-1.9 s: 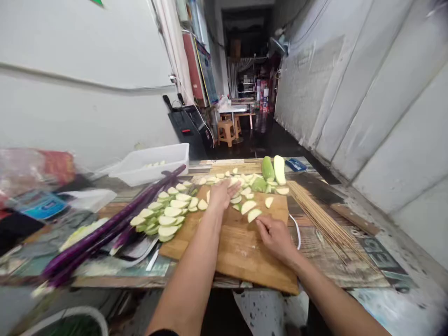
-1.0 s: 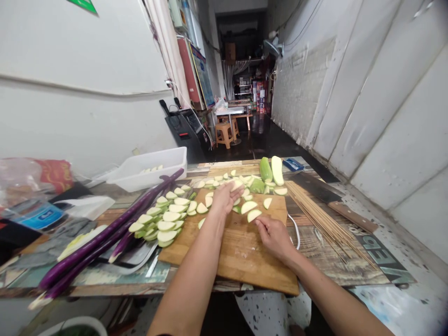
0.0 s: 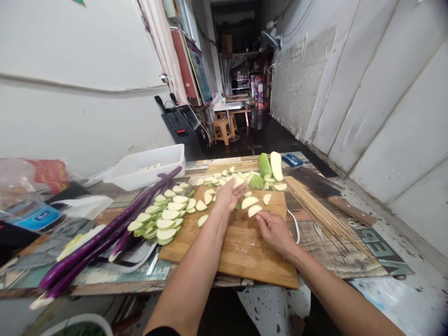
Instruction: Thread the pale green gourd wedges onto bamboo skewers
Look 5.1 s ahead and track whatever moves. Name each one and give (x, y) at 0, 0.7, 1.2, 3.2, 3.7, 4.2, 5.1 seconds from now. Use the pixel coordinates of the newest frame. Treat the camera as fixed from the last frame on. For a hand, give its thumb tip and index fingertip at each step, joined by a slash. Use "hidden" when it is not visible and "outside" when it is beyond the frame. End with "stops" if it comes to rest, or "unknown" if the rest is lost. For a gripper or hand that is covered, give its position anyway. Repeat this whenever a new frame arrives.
bamboo skewer with gourd wedges: (253, 207) (256, 203) (267, 198) outside hidden hidden (259, 221)
pale green gourd wedge: (238, 183) (247, 186) (250, 179) hidden hidden hidden hidden
left hand: (237, 178)/(235, 179) (243, 180)/(247, 183) (242, 175)/(250, 176) (359, 181)/(351, 176) (235, 171)/(233, 166) (187, 208)/(192, 204) (235, 184)/(232, 183)
right hand: (258, 217)/(259, 227) (261, 214)/(256, 221) (275, 206)/(271, 211) outside unknown

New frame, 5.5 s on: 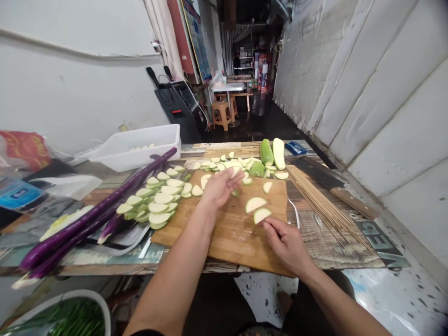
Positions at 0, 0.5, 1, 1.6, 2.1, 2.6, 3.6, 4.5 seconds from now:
bamboo skewer with gourd wedges: (259, 210) (257, 210) (257, 209) (256, 209) (258, 206) (270, 200) (275, 198) (278, 198)
pale green gourd wedge: (235, 172) (233, 173) (235, 174) (237, 177) (245, 183) (264, 186) (272, 184) (274, 184)
left hand: (234, 170)/(234, 170) (231, 169)/(232, 170) (234, 171)/(235, 172) (236, 174)/(237, 174) (245, 179)/(246, 179) unknown
right hand: (266, 226)/(260, 229) (264, 225)/(258, 228) (264, 224)/(259, 230) (263, 223)/(261, 233) (264, 221)/(258, 224) (273, 218)/(266, 219) (280, 217)/(271, 214) (281, 216)/(273, 213)

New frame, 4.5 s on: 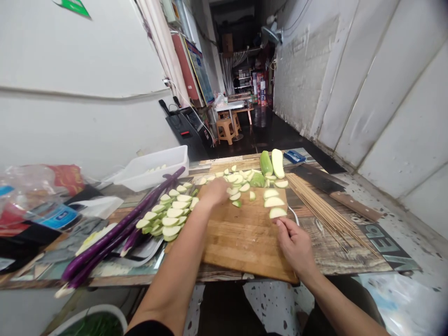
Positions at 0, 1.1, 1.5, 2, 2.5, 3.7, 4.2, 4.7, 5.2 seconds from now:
bamboo skewer with gourd wedges: (275, 205) (275, 206) (276, 206) (275, 205) (276, 205) (260, 212) stops
pale green gourd wedge: (271, 193) (271, 193) (271, 193) (271, 193) (271, 193) (253, 202) stops
left hand: (229, 193)/(233, 188) (230, 184)/(234, 176) (234, 185)/(237, 180) (234, 183)/(231, 187) (245, 187)/(242, 186) (239, 175)/(240, 177) stops
right hand: (279, 222)/(273, 220) (279, 223)/(272, 224) (279, 223)/(272, 223) (280, 223)/(272, 222) (279, 223)/(272, 221) (268, 232)/(263, 232) stops

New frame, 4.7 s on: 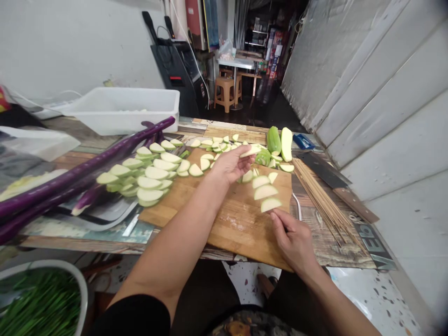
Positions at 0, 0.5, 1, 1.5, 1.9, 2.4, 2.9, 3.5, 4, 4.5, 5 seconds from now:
bamboo skewer with gourd wedges: (267, 195) (267, 195) (266, 194) (267, 195) (266, 194) (266, 193) (266, 192) (264, 188) (266, 184) (266, 181) (277, 174)
pale green gourd wedge: (261, 181) (261, 181) (260, 181) (263, 182) (262, 182) (261, 181) (262, 180) (260, 176) (262, 172) (262, 170) (276, 165)
pale green gourd wedge: (250, 151) (251, 152) (251, 154) (254, 155) (253, 156) (251, 158) (252, 159) (251, 158) (253, 160) (254, 160) (274, 158)
left hand: (251, 147)/(250, 148) (252, 147)/(251, 148) (253, 149)/(251, 150) (255, 149)/(256, 151) (252, 152)/(251, 153) (251, 153)/(250, 152) (252, 155)/(251, 154) (250, 153)/(249, 152) (253, 155)/(253, 154) (255, 156)/(255, 156) (241, 146)/(240, 144)
right hand: (273, 218)/(267, 217) (273, 217)/(267, 216) (274, 216)/(267, 220) (276, 216)/(270, 226) (275, 215)/(267, 223) (272, 214)/(268, 225) (272, 212)/(267, 222) (272, 208)/(265, 216) (272, 203)/(271, 217) (272, 198)/(264, 206) (281, 193)/(270, 193)

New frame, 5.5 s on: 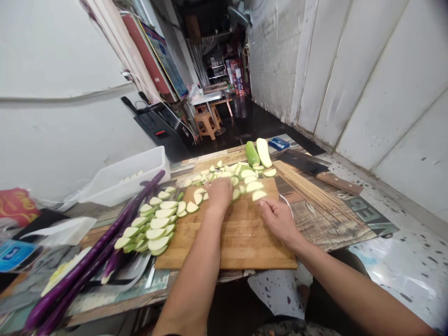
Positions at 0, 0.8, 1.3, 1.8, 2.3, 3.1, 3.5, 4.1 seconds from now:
bamboo skewer with gourd wedges: (255, 188) (245, 196) (244, 196) (247, 193) (246, 193) (247, 195) (250, 189) (249, 188)
pale green gourd wedge: (251, 180) (240, 188) (238, 188) (241, 185) (240, 186) (241, 188) (244, 182) hidden
pale green gourd wedge: (247, 174) (237, 182) (235, 182) (239, 178) (237, 178) (236, 179) hidden hidden
left hand: (232, 185)/(233, 182) (217, 170)/(219, 174) (217, 175)/(216, 171) unknown
right hand: (262, 202)/(255, 205) (255, 211)/(252, 218) (255, 211)/(251, 217) (256, 208)/(253, 216) (256, 205)/(254, 211) (258, 209)/(255, 217) (259, 206)/(253, 208) (259, 202)/(254, 208)

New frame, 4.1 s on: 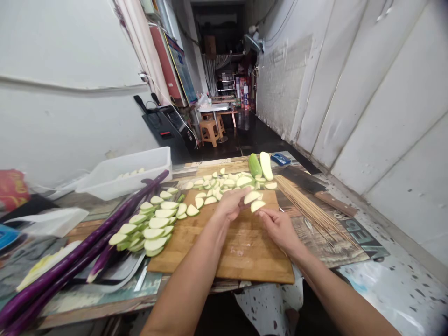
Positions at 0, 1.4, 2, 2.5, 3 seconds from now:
left hand: (252, 188)/(252, 190) (260, 195)/(261, 195) (258, 190)/(261, 193) (269, 199)/(264, 206) (261, 194)/(261, 197)

